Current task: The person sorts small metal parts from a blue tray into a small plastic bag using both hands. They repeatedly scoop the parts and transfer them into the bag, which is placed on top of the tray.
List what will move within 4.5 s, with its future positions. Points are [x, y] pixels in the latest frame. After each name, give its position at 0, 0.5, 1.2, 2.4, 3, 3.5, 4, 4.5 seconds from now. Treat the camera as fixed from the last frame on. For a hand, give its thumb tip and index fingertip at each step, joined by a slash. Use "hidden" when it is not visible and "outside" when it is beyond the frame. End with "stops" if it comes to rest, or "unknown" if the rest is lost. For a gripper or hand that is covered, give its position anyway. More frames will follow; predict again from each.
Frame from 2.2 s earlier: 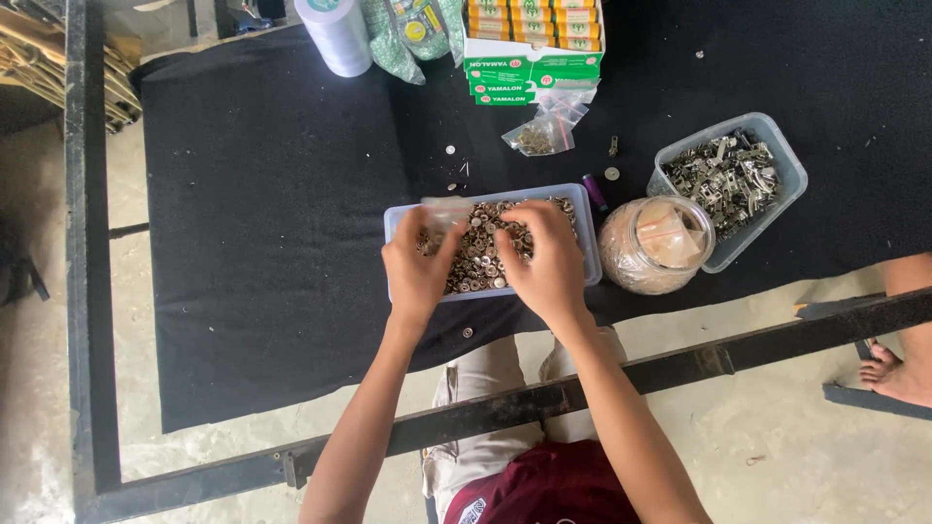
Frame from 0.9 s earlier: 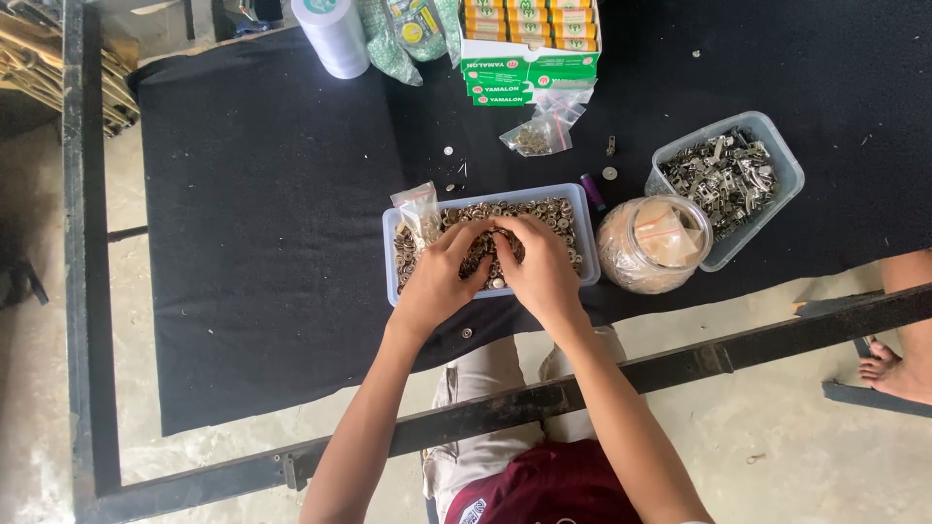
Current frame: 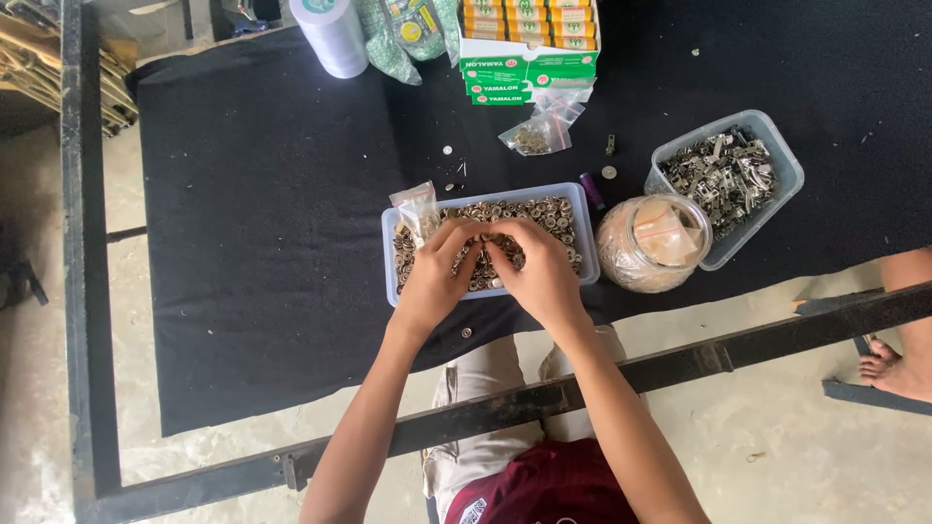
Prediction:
left hand: [478, 245]/[498, 223] [483, 246]/[495, 233] [477, 250]/[491, 227] [498, 234]/[507, 204] [500, 231]/[497, 223] [506, 235]/[494, 220] [502, 234]/[513, 221] [502, 236]/[513, 219]
right hand: [493, 244]/[484, 228] [494, 242]/[490, 234] [476, 276]/[484, 231] [506, 228]/[501, 221] [505, 229]/[503, 222] stops

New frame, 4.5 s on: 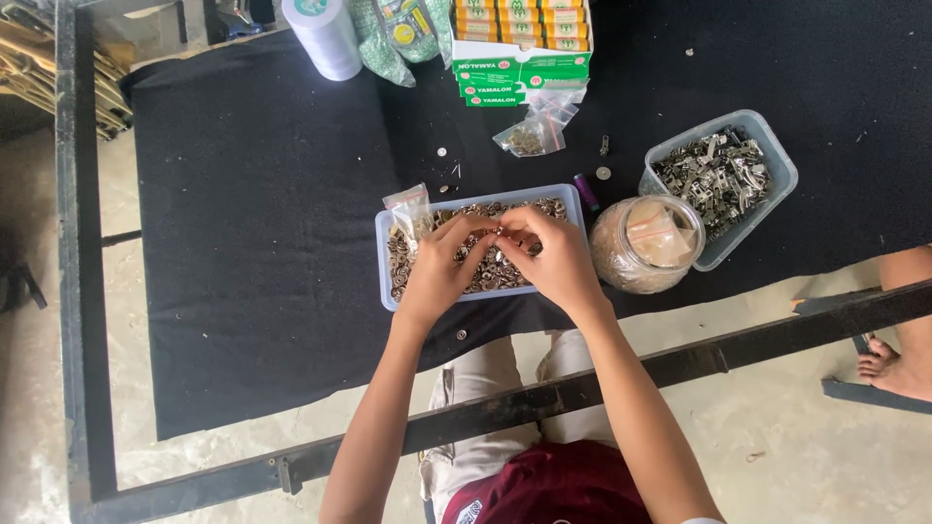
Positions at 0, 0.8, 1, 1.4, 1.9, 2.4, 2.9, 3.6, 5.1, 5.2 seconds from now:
small clear zip bag of metal snaps: [411, 213] [411, 213] [411, 213] [449, 219] [485, 233] [472, 242] [479, 230] [430, 211] [399, 220] [399, 220]
left hand: [493, 239]/[504, 222] [487, 233]/[486, 227] [454, 223]/[412, 185] [453, 237]/[426, 180] [495, 255]/[491, 207] [495, 261]/[482, 228] [488, 253]/[478, 215] [434, 216]/[433, 209] [497, 250]/[502, 227] [496, 250]/[501, 228]
right hand: [495, 239]/[499, 223] [501, 234]/[492, 230] [501, 235]/[490, 230] [503, 235]/[493, 229] [503, 234]/[496, 225] [495, 249]/[490, 244] [498, 238]/[495, 242] [485, 259]/[489, 228] [503, 234]/[496, 221] [502, 236]/[496, 223]

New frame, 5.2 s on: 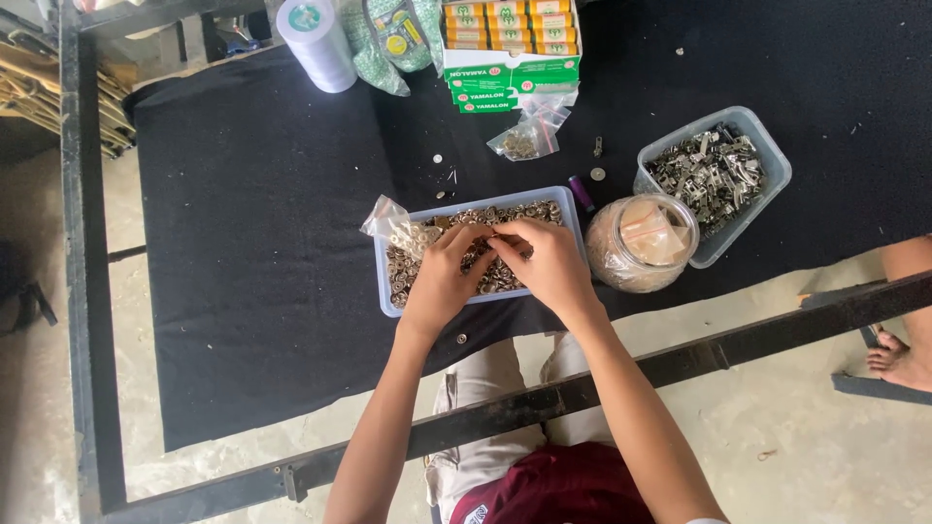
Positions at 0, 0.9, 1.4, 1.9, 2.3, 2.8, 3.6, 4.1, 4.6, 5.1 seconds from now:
left hand: [493, 254]/[497, 232] [488, 247]/[494, 232] [486, 244]/[494, 227] [481, 240]/[487, 227] [477, 237]/[485, 214] [476, 243]/[491, 230] [489, 250]/[497, 235] stops
right hand: [499, 240]/[492, 227] [498, 245]/[486, 227] [493, 245]/[488, 224] [504, 237]/[489, 228] [512, 233]/[495, 226] [502, 260]/[493, 235] [502, 242]/[494, 227] stops

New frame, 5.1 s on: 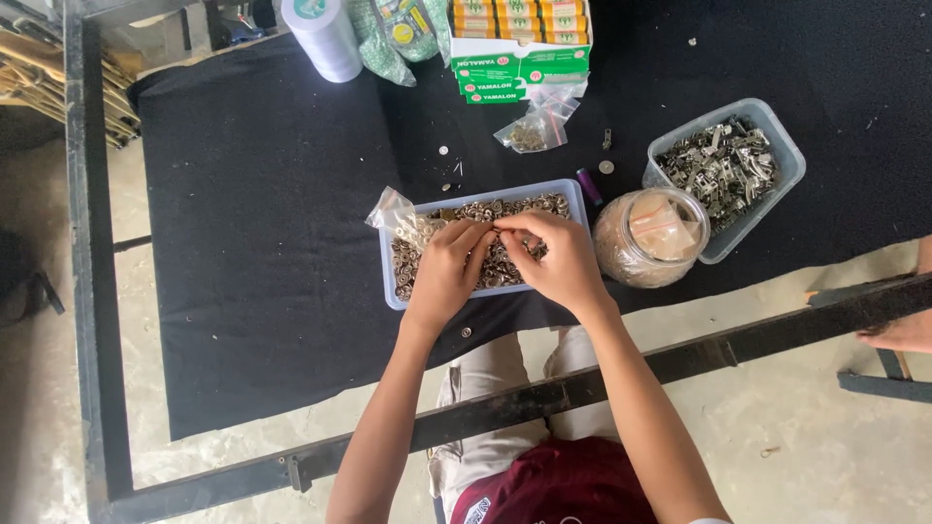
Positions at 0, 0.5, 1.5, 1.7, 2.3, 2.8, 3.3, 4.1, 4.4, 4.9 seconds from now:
left hand: [493, 236]/[499, 228] [497, 241]/[506, 212] [496, 255]/[510, 238] [496, 253]/[506, 230] [488, 243]/[495, 225] [491, 238]/[496, 228] [493, 243]/[498, 242] [494, 237]/[510, 238] stops
right hand: [506, 235]/[493, 225] [501, 240]/[500, 219] [499, 249]/[511, 241] [498, 243]/[510, 234] [503, 241]/[497, 232] [500, 239]/[488, 217] [497, 254]/[491, 235] [506, 237]/[500, 225] [503, 240]/[503, 229] [500, 243]/[498, 234]

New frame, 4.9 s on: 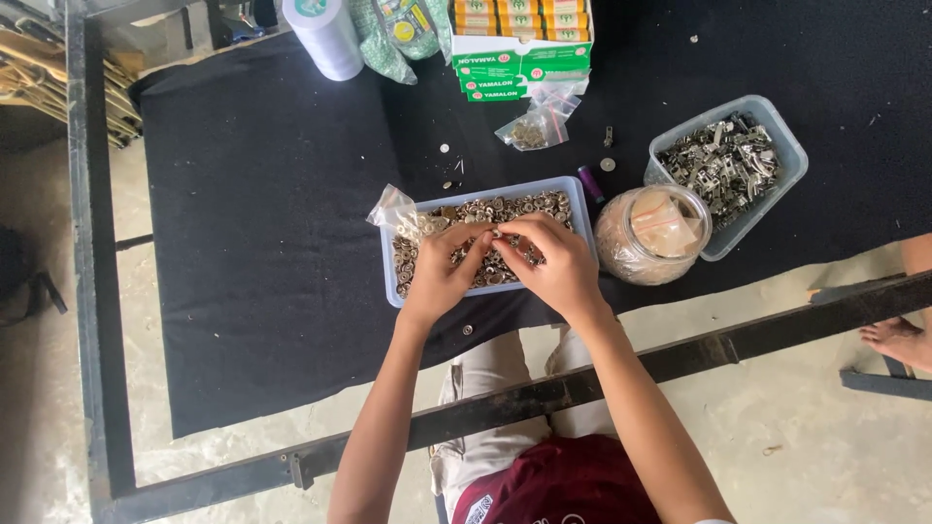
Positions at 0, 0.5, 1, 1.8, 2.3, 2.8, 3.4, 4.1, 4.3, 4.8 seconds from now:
right hand: [501, 239]/[499, 230] [502, 236]/[496, 225] [509, 232]/[511, 229] [507, 233]/[504, 228] [504, 232]/[501, 225] [498, 239]/[498, 228] [498, 245]/[500, 235] [501, 248]/[501, 241] [500, 246]/[504, 238] [504, 251]/[511, 252]

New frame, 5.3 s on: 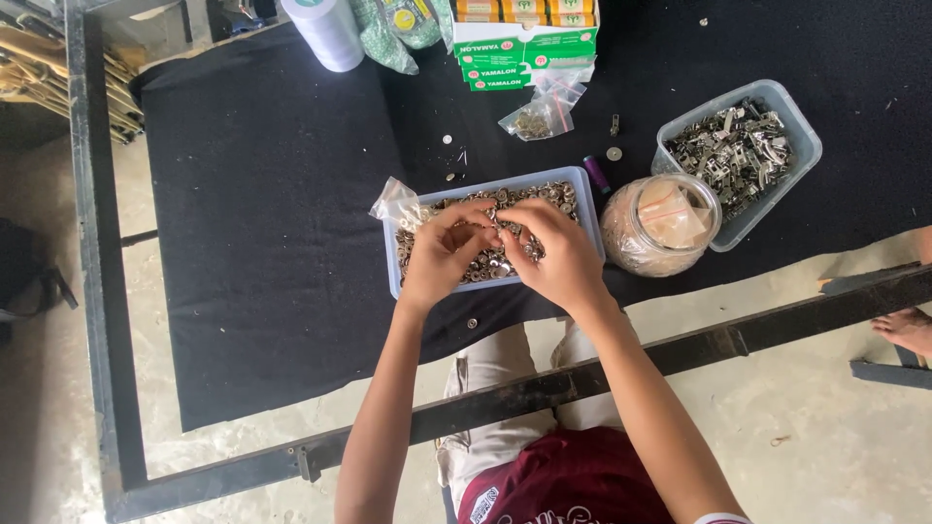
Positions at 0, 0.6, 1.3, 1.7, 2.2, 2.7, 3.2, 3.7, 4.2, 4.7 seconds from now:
small clear zip bag of metal snaps: [403, 207] [402, 210] [462, 213] [490, 238] [491, 225] [486, 235] [474, 239] stops
left hand: [496, 233]/[501, 208] [398, 203]/[386, 195] [486, 217]/[472, 208] [518, 242]/[495, 228] [492, 246]/[484, 218] [488, 251]/[484, 224] [501, 246]/[485, 222] [502, 251]/[504, 236] [505, 251]/[502, 242] [492, 250]/[493, 244]
right hand: [503, 229]/[497, 219] [509, 226]/[509, 222] [514, 231]/[513, 227] [510, 235]/[506, 233] [522, 221]/[516, 219] [518, 246]/[510, 236] [520, 234]/[518, 224] [507, 252]/[507, 239] [513, 252]/[505, 242] [524, 232]/[513, 221]

